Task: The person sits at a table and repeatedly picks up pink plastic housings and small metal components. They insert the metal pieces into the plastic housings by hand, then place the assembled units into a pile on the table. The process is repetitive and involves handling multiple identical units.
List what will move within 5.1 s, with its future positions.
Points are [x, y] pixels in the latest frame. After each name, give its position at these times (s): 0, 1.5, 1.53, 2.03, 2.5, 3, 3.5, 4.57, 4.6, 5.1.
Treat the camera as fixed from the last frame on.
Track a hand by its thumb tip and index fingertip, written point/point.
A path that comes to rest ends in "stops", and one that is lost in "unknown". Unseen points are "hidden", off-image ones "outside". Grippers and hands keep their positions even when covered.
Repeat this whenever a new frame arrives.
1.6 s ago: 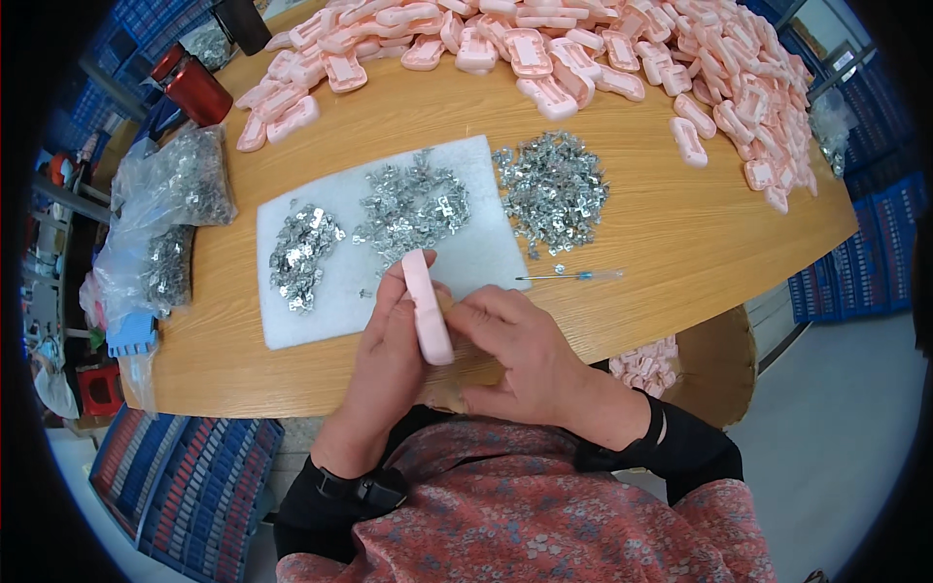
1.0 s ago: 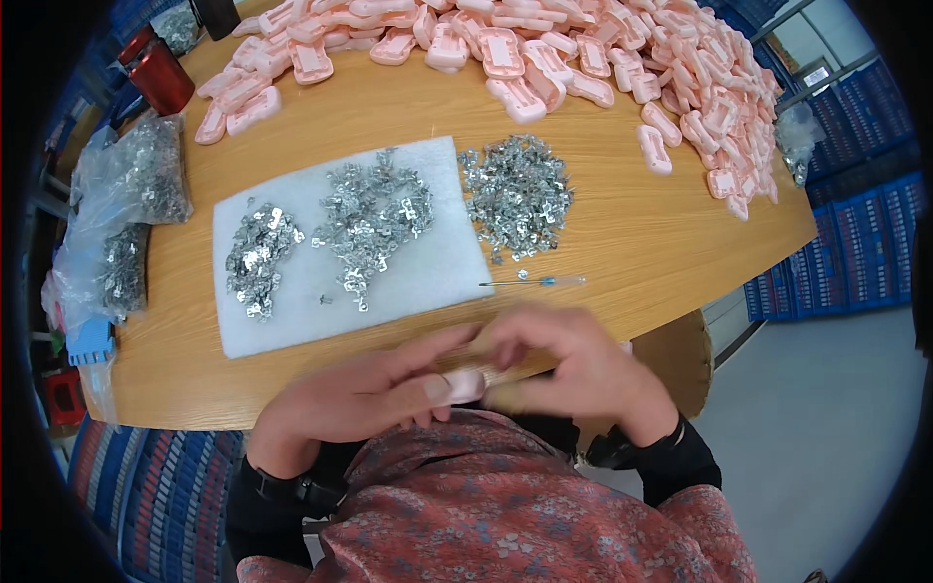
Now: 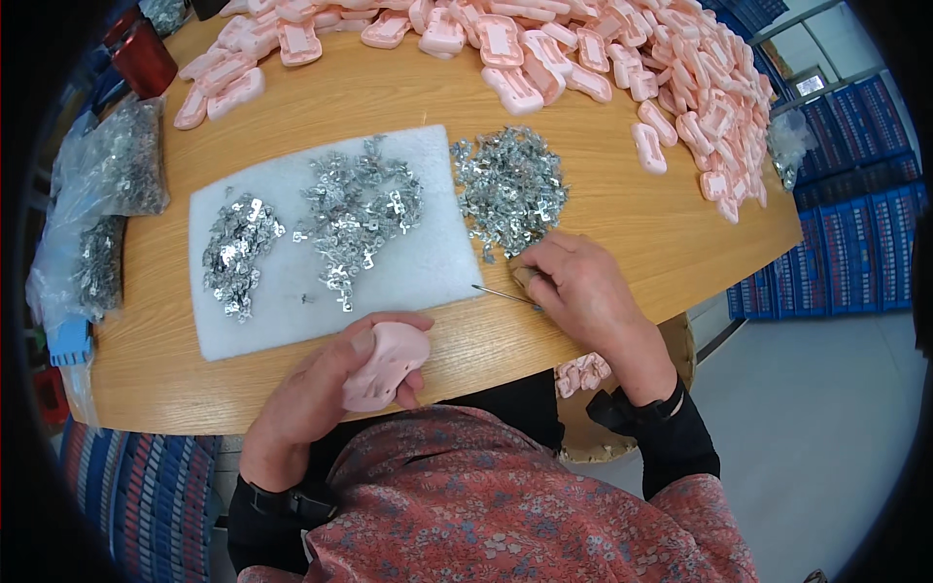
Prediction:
pink plastic housing: [385, 366] [402, 346] [402, 347] [401, 344] [402, 340] [368, 335] [360, 344] [379, 326] [382, 328] [397, 342]
small metal battery contact: [513, 268] [410, 318] [411, 318] [405, 317] hidden hidden hidden hidden hidden hidden
small metal battery contact: hidden hidden hidden hidden hidden hidden [411, 231] [427, 301] [426, 297] [401, 315]
left hand: [365, 321]/[421, 325] [358, 294]/[425, 294] [359, 294]/[425, 293] [364, 290]/[425, 290] [357, 289]/[418, 284] [318, 284]/[382, 275] [312, 294]/[379, 285] [381, 293]/[397, 260] [369, 283]/[399, 260] [354, 279]/[419, 283]
right hand: [529, 273]/[531, 264] [431, 319]/[436, 312] [431, 318]/[437, 311] [427, 325]/[429, 309] [453, 355]/[421, 322] [462, 265]/[455, 245] [434, 241]/[428, 225] [446, 311]/[446, 301] [445, 308]/[447, 300] [427, 336]/[417, 315]

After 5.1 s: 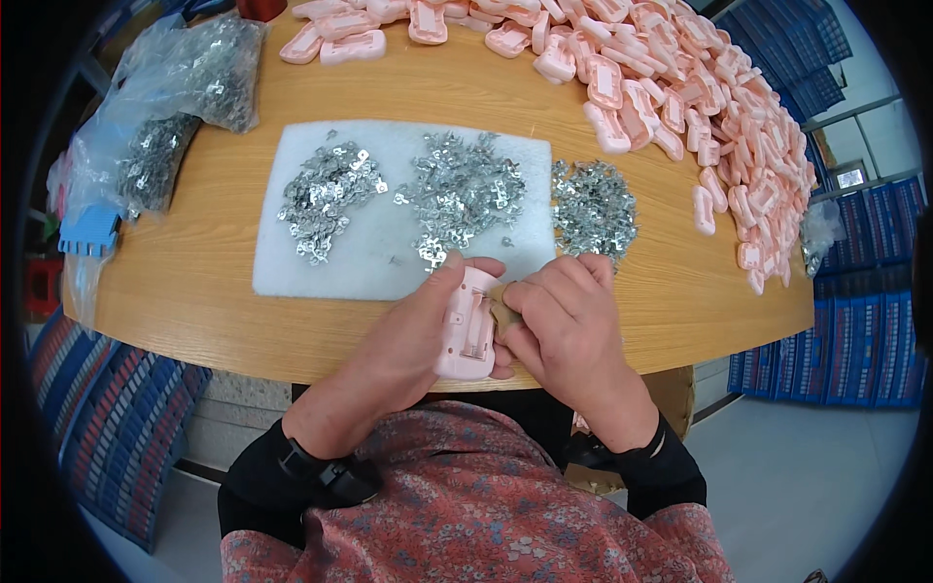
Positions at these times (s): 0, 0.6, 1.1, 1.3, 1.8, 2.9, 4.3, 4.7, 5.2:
pink plastic housing: [468, 324] [468, 321] [472, 331] [483, 341] [485, 348] [339, 336] [426, 304] [428, 309] [445, 321]
small metal battery contact: hidden hidden hidden hidden hidden [423, 264] [472, 309] [476, 311] [456, 287]
left hand: [446, 254]/[500, 275] [445, 252]/[498, 270] [451, 259]/[502, 272] [465, 282]/[487, 264] [482, 329]/[499, 292] [319, 301]/[367, 294] [458, 299]/[468, 269] [456, 298]/[470, 272] [412, 257]/[477, 277]
right hand: [505, 323]/[508, 299] [526, 327]/[514, 301] [522, 300]/[525, 271] [515, 302]/[501, 293] [520, 308]/[497, 300] [445, 278]/[432, 260] [498, 309]/[489, 295] [497, 313]/[485, 296] [481, 301]/[475, 278]

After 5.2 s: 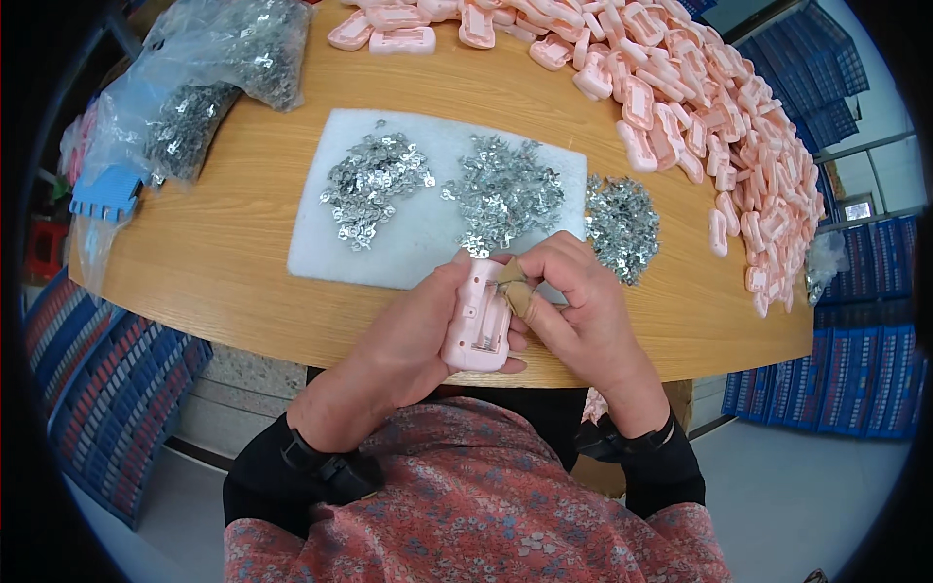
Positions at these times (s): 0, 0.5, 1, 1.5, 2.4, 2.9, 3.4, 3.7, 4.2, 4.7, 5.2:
pink plastic housing: [480, 316] [483, 317] [480, 318] [485, 319] [473, 337] [431, 324] [455, 338] [586, 392] [650, 429] [622, 423] hidden
left hand: [453, 252]/[513, 277] [466, 260]/[516, 292] [470, 264]/[508, 271] [471, 260]/[504, 262] [481, 305]/[503, 282] [470, 291]/[510, 292] [494, 312]/[538, 285] [506, 326]/[521, 301] [403, 301]/[419, 272] [404, 291]/[416, 263] [429, 304]/[430, 289]
right hand: [519, 299]/[517, 277] [533, 292]/[528, 266] [518, 309]/[513, 281] [535, 302]/[544, 267] [534, 296]/[518, 289] [499, 311]/[494, 282] [544, 335]/[526, 295] [637, 385]/[627, 368] [666, 436]/[659, 439] [652, 435]/[646, 437] [592, 384]/[590, 399]

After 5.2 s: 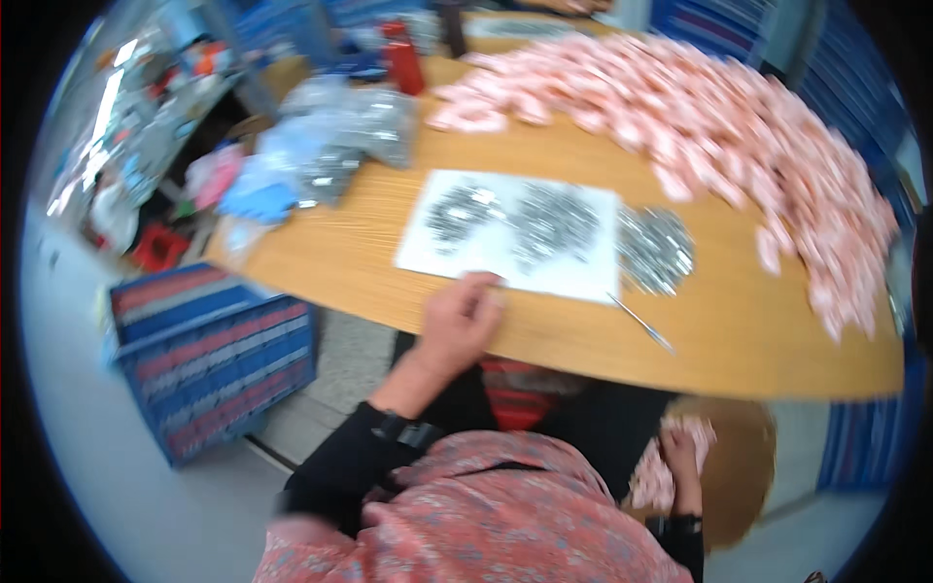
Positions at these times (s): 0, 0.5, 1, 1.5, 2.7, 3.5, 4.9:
left hand: [492, 295]/[494, 285] [513, 400]/[493, 405] [521, 399]/[516, 398] [517, 393]/[511, 394] [506, 381]/[499, 380] [492, 358]/[484, 357] [453, 366]/[455, 349]
right hand: [664, 429]/[662, 446] [655, 432]/[654, 445] [662, 438]/[659, 452] [666, 449]/[663, 464] [663, 466]/[658, 481] [653, 439]/[648, 454] [763, 328]/[745, 332]

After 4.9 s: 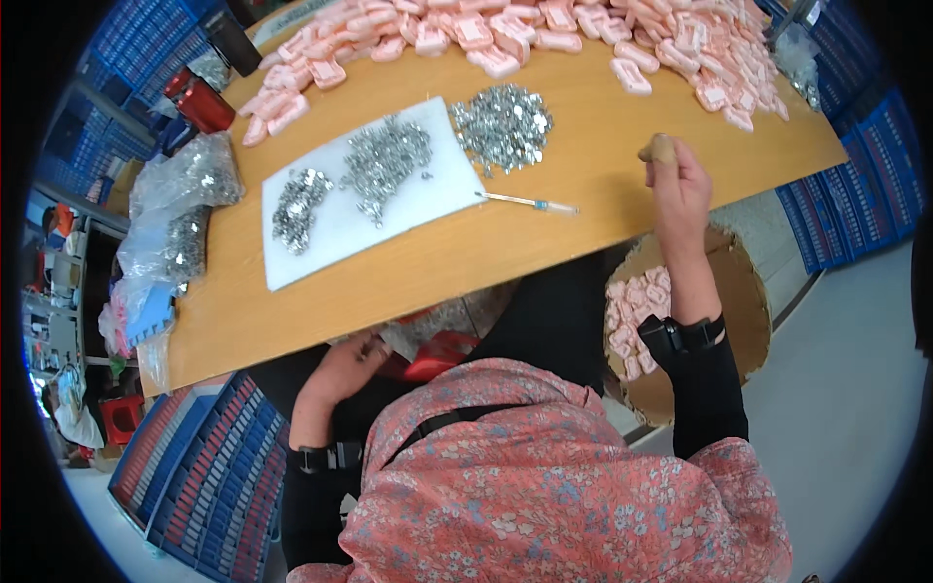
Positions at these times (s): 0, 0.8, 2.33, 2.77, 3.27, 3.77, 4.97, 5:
pink plastic housing: [513, 45] [513, 45] [444, 211] [349, 190] [358, 204] [356, 203] [383, 200] [382, 199]
small metal battery contact: hidden hidden hidden hidden hidden [409, 111] [419, 186] [423, 189]
left hand: [385, 350]/[380, 333] [343, 290]/[354, 312] [389, 137]/[417, 131] [287, 123]/[340, 110] [270, 146]/[319, 124] [263, 154]/[312, 123] [298, 144]/[344, 126] [296, 144]/[343, 126]
right hand: [659, 141]/[643, 156] [604, 129]/[600, 143] [476, 198]/[467, 160] [514, 118]/[508, 109] [415, 104]/[408, 98] [422, 111]/[417, 106] [422, 182]/[428, 181] [427, 188]/[434, 186]

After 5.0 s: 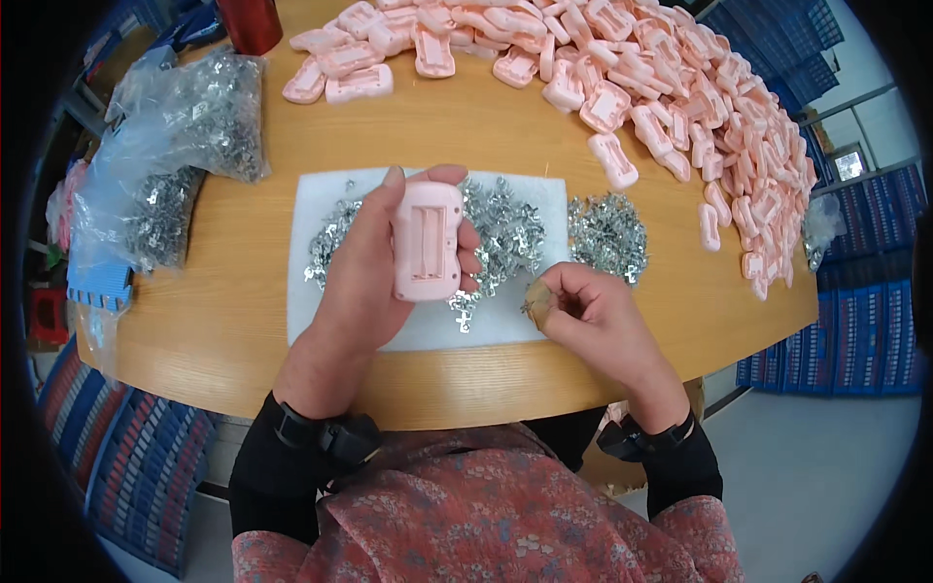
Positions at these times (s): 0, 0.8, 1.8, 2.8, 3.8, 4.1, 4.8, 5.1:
pink plastic housing: [427, 240] [432, 247] [485, 299] [480, 288] [497, 309] [466, 284] [472, 316] [440, 379]
small metal battery contact: [526, 308] [510, 303] [531, 332] [510, 276] hidden hidden hidden hidden
left hand: [388, 173]/[459, 176] [397, 184]/[470, 182] [488, 287]/[525, 248] [479, 253]/[503, 231] [501, 297]/[515, 252] [478, 252]/[503, 247] [498, 293]/[519, 294] [454, 350]/[471, 308]
right hand: [534, 312]/[538, 309] [512, 301]/[512, 294] [550, 335]/[536, 313] [528, 295]/[527, 271] [528, 285]/[517, 278] [538, 275]/[525, 251] [527, 289]/[516, 261] [518, 323]/[500, 297]

